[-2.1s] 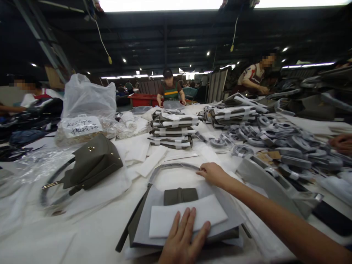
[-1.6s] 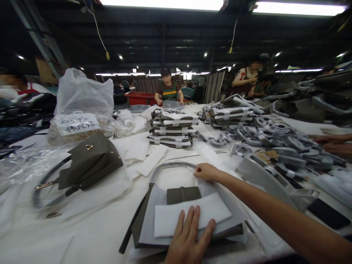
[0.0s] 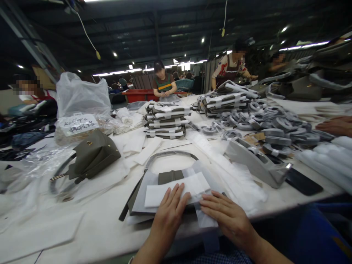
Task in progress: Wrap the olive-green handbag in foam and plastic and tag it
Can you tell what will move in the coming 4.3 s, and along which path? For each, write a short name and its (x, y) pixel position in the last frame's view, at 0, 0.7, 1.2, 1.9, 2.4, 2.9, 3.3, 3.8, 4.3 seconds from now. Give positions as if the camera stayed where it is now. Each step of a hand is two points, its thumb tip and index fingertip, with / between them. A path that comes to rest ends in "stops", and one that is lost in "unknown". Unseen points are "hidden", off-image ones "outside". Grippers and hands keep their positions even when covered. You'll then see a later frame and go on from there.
translucent white wrapping strip: (202, 208) (202, 205) (199, 198) (207, 213) (203, 211) (206, 213) (207, 232) (213, 253) (208, 207)
left hand: (176, 206)/(189, 194) (192, 205)/(198, 198) (195, 201)/(198, 198) (186, 209)/(197, 198) (199, 214)/(198, 190) (195, 204)/(200, 193) (195, 205)/(200, 192) (194, 204)/(200, 192) (196, 206)/(200, 194)
right hand: (216, 213)/(201, 210) (185, 180)/(177, 166) (183, 179)/(187, 177) (206, 209)/(195, 189) (205, 204)/(197, 191) (206, 194)/(200, 192) (226, 237)/(211, 234) (230, 257)/(213, 253) (221, 204)/(206, 204)

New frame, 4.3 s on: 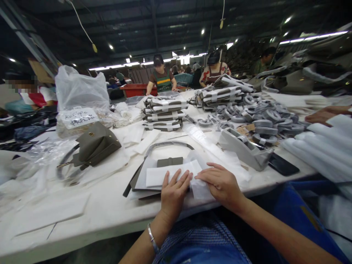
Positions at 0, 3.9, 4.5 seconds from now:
translucent white wrapping strip: (200, 188) (193, 172) (194, 172)
piece of clear tape: hidden (271, 147) (281, 162)
left hand: (188, 184)/(192, 175) (180, 180)/(193, 170) (184, 182)/(191, 169)
right hand: (208, 179)/(195, 180) (275, 134)/(278, 141) (284, 158)/(282, 164)

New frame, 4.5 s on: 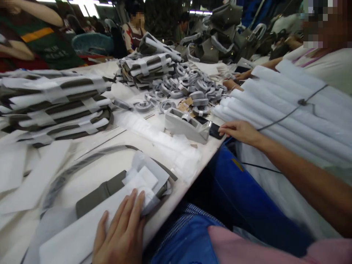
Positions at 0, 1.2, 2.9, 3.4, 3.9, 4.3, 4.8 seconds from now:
olive-green handbag in thin wrapping: (107, 213) (94, 224) hidden (103, 205) (100, 215) (104, 213) (101, 211)
white foam pad: (105, 224) (107, 221) hidden (105, 209) (108, 212) (109, 213) (110, 206)
translucent white wrapping strip: (144, 191) (134, 188) (135, 181) (145, 186) (137, 186) (143, 191) (136, 192)
piece of clear tape: (217, 131) (131, 176) (127, 177) (125, 168) hidden hidden hidden
left hand: (135, 215)/(137, 193) (128, 218)/(136, 198) unknown
right hand: (219, 128)/(217, 132) (134, 185)/(134, 175) (128, 184)/(122, 176) (120, 182)/(117, 169) (135, 197)/(121, 187) (156, 203)/(131, 196) (148, 217)/(148, 218)

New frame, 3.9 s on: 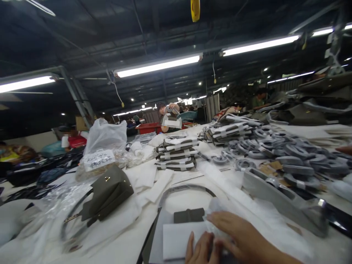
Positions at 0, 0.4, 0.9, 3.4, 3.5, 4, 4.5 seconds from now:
olive-green handbag in thin wrapping: (190, 231) (191, 233) (191, 228) hidden (179, 211) (174, 207) (176, 206)
white foam pad: (195, 233) (195, 236) (197, 229) hidden (177, 207) (173, 203) (174, 204)
translucent white wrapping strip: (217, 227) (221, 241) (218, 230) hidden (191, 206) (185, 205) (186, 204)
translucent white wrapping strip: hidden hidden hidden (220, 255) (220, 255) (216, 244) hidden
right hand: (216, 237)/(204, 219) outside/(210, 235) outside (239, 242)/(227, 226) (234, 217)/(226, 201) (203, 180)/(199, 180) unknown

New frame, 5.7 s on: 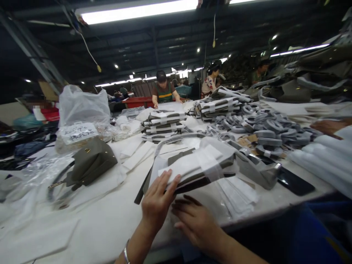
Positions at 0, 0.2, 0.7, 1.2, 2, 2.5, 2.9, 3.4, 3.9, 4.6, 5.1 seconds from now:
olive-green handbag in thin wrapping: (190, 169) (187, 177) (179, 186) (179, 184) (184, 183) (183, 184) (186, 185) (184, 184) (187, 184) stops
white foam pad: (191, 164) (191, 174) (185, 187) (183, 185) (190, 184) (189, 183) (191, 185) stops
translucent white wrapping strip: (211, 167) (212, 173) hidden hidden (215, 178) stops
translucent white wrapping strip: (179, 214) (187, 240) (168, 177) (164, 167) (181, 211) (180, 223) (183, 220) (181, 224) (182, 236) (182, 237) (183, 244)
left hand: (174, 188)/(178, 176) (175, 197)/(184, 187) (179, 205)/(190, 195) (177, 202)/(188, 193) (173, 208)/(175, 197) (175, 210)/(180, 196) (173, 210)/(180, 195) (173, 210)/(181, 196) (177, 218)/(179, 195) (172, 210)/(181, 197) (172, 211)/(181, 197)
right hand: (174, 221)/(169, 206) (193, 206)/(184, 198) (165, 164)/(169, 164) (157, 158)/(158, 160) (181, 205)/(175, 209) (181, 206)/(174, 201) (170, 177)/(172, 179) (179, 191)/(172, 186) (185, 203)/(176, 186) (190, 257)/(181, 254) outside

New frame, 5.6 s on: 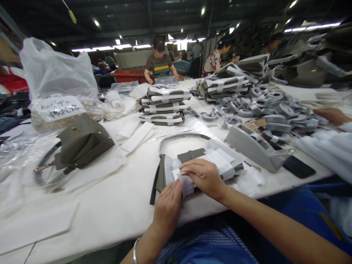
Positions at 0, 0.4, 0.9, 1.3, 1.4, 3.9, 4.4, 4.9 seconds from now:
olive-green handbag in thin wrapping: (197, 166) (191, 161) (190, 160) (192, 163) (194, 163) hidden hidden (191, 164)
white foam pad: (203, 164) (199, 160) (198, 159) (201, 160) (203, 160) hidden hidden (197, 164)
translucent white wrapping strip: (185, 181) (181, 177) (180, 176) (180, 178) (181, 178) hidden hidden (178, 173)
piece of clear tape: hidden hidden hidden hidden hidden (299, 154) (295, 156) (286, 153)
right hand: (184, 171)/(181, 174) (179, 168)/(177, 172) (176, 169)/(175, 172) (176, 168)/(176, 170) (176, 168)/(176, 169) (305, 150)/(304, 160) (296, 152)/(298, 160) (293, 153)/(290, 151)

